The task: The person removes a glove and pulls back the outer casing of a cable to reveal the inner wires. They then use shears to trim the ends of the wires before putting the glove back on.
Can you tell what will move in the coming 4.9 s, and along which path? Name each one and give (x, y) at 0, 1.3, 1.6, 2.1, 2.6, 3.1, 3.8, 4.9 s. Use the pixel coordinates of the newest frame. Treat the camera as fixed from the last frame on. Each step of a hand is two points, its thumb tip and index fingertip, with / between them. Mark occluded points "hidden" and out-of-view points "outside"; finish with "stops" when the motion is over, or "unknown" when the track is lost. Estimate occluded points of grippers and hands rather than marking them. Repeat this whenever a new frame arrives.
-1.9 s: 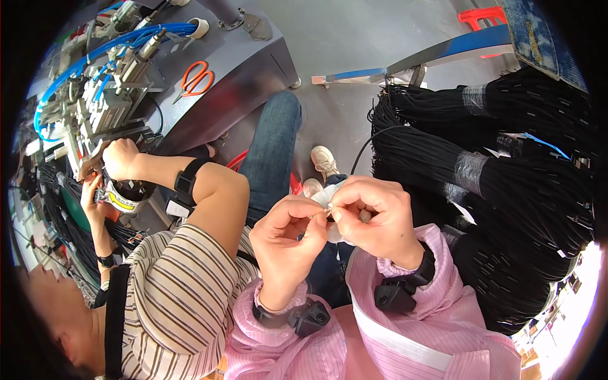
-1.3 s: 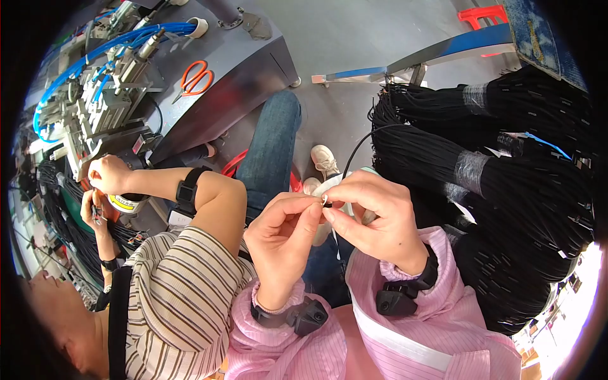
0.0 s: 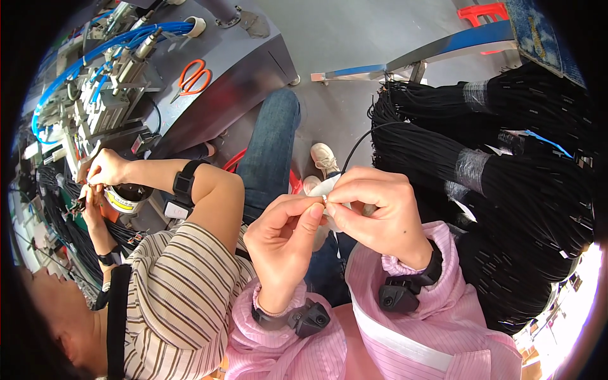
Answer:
black cable with stripped end: (326, 204) (323, 207) (322, 206) (334, 200) (321, 173) (318, 190) (311, 224) (321, 216)
left hand: (319, 207)/(319, 200) (314, 210)/(310, 206) (312, 211)/(310, 205) (325, 213)/(321, 206) (314, 191)/(311, 185) (303, 191)/(306, 186) (301, 235)/(301, 212) (321, 220)/(315, 214)
right hand: (332, 208)/(333, 203) (329, 205)/(329, 206) (327, 209)/(327, 208) (345, 203)/(345, 199) (334, 169)/(334, 171) (347, 127)/(343, 126) (323, 226)/(324, 218) (334, 213)/(328, 204)

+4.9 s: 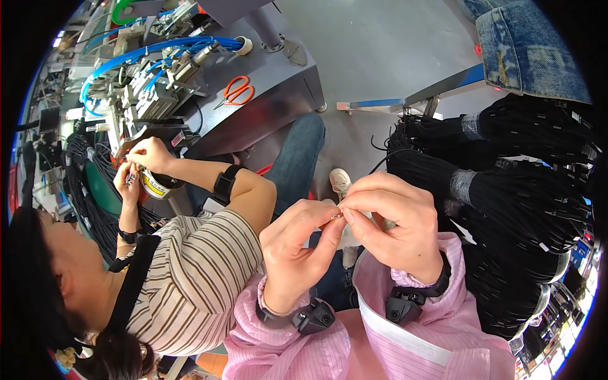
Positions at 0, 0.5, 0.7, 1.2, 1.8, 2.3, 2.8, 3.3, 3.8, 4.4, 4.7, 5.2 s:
black cable with stripped end: (340, 214) (339, 213) (340, 213) (338, 214) (364, 167) (364, 165) (335, 206) (332, 222) hidden hidden hidden hidden
left hand: (339, 219)/(336, 212) (337, 219)/(335, 211) (338, 221)/(334, 212) (339, 221)/(335, 213) (323, 215)/(323, 209) (328, 210)/(327, 205) (326, 210)/(326, 205) (323, 226)/(322, 218) (332, 227)/(328, 225) (355, 279)/(352, 273) (353, 283)/(352, 280) (356, 283)/(355, 281)
right hand: (350, 212)/(347, 203) (350, 212)/(347, 203) (350, 209)/(347, 203) (351, 208)/(348, 206) (342, 212)/(341, 210) (343, 208)/(341, 206) (345, 204)/(345, 198) (344, 225)/(342, 222) (348, 243)/(358, 239) (367, 286)/(365, 280) (362, 278)/(360, 272) (360, 273)/(361, 270)

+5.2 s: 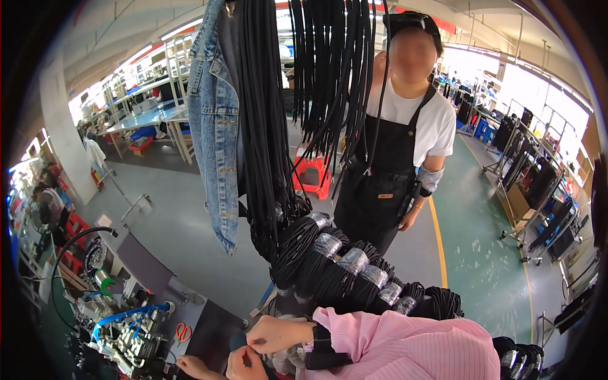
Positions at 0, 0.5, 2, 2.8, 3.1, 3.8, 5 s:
right hand: (256, 348)/(258, 348) (255, 344)/(251, 344) (252, 341)/(255, 338) (255, 336)/(253, 334) (255, 336)/(254, 335) stops

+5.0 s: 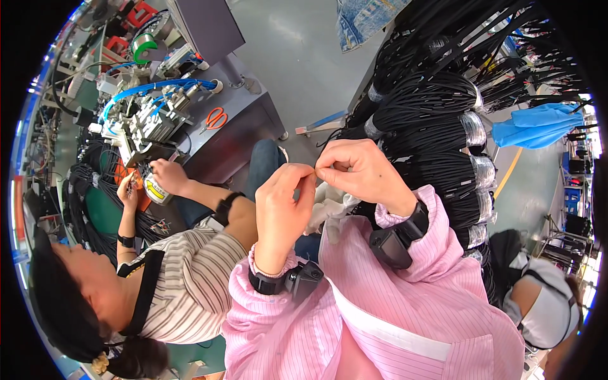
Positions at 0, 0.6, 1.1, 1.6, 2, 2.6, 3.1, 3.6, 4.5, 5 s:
black cable with stripped end: (315, 172) (310, 166) (308, 173) (307, 186) (308, 179) (308, 180) (309, 177) (296, 196) (310, 207) (313, 189)
left hand: (308, 178)/(310, 173) (301, 171)/(303, 168) (301, 170)/(304, 170) (295, 181)/(296, 182) (289, 181)/(290, 182) (293, 182)/(297, 180) (299, 181)/(299, 178) (294, 202)/(292, 192) (288, 236)/(289, 226) (318, 201)/(320, 185)
right hand: (322, 174)/(323, 171) (315, 171)/(315, 167) (315, 177)/(314, 173) (317, 187)/(314, 182) (313, 182)/(315, 177) (313, 182)/(315, 178) (314, 181)/(314, 175) (304, 190)/(302, 184) (310, 211)/(311, 213) (312, 196)/(311, 190)

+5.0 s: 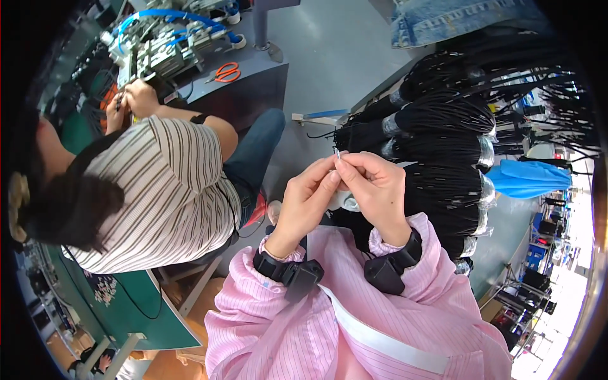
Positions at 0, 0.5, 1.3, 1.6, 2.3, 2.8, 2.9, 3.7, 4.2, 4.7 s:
left hand: (340, 173)/(343, 159) (344, 169)/(344, 164) (342, 167)/(340, 163) (344, 171)/(343, 168) (345, 166)/(347, 176) (333, 158)/(342, 177) (336, 161)/(345, 180) (331, 160)/(338, 179) (333, 162)/(340, 178) (334, 166)/(340, 182)
right hand: (338, 165)/(337, 160) (352, 160)/(351, 156) (352, 164)/(348, 163) (352, 162)/(350, 158) (352, 155)/(346, 155) (350, 156)/(346, 150) (351, 155)/(346, 150) (353, 159)/(350, 155) (346, 166)/(346, 165) (347, 168)/(347, 168)

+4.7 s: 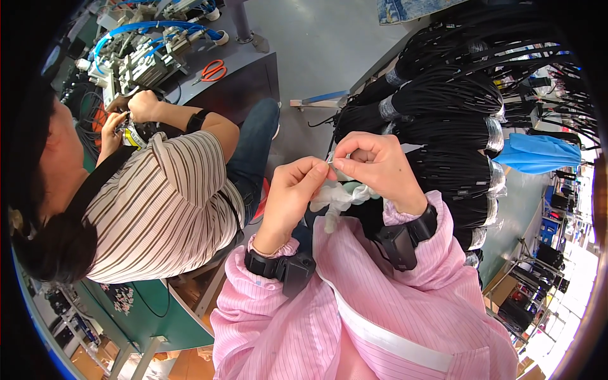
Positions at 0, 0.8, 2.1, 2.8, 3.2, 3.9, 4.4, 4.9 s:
black cable with stripped end: (330, 163) (330, 164) (272, 140) (278, 182) (260, 141) (263, 130) (275, 153) (279, 154)
orange-handled scissors: (211, 72) (211, 72) (211, 72) (212, 80) (289, 102) (301, 125) (288, 118) (285, 121)
left hand: (324, 164)/(332, 180) (326, 167)/(333, 180) (269, 141)/(280, 141) (276, 182)/(288, 182) (253, 141)/(266, 141) (260, 132)/(274, 132) (282, 144)/(288, 152) (286, 142)/(290, 153)
right hand: (339, 164)/(339, 164) (339, 166)/(338, 168) (281, 93)/(281, 93) (221, 79)/(220, 76) (284, 114)/(288, 102) (283, 155)/(296, 129) (291, 138)/(300, 116) (285, 141)/(294, 135)

